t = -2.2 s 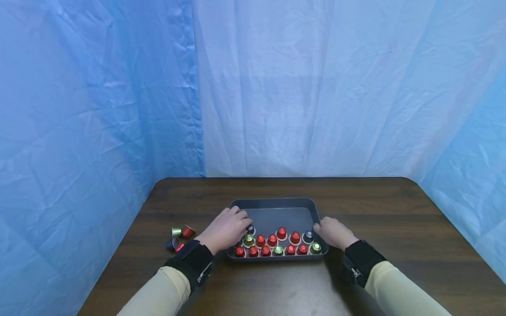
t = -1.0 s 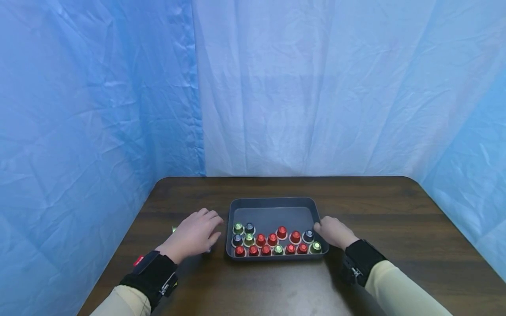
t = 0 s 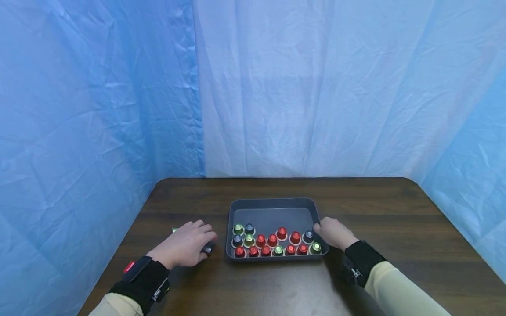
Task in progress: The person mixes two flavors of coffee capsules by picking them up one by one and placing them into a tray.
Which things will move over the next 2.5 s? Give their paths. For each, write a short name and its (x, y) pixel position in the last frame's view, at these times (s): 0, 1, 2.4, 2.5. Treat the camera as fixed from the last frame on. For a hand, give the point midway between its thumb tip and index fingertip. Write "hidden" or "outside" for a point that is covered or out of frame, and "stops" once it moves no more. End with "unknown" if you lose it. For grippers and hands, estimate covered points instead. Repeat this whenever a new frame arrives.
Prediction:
dark blue coffee capsule: (207, 248) (212, 234) (224, 224) hidden
left hand: (211, 247) (214, 236) (228, 227) unknown

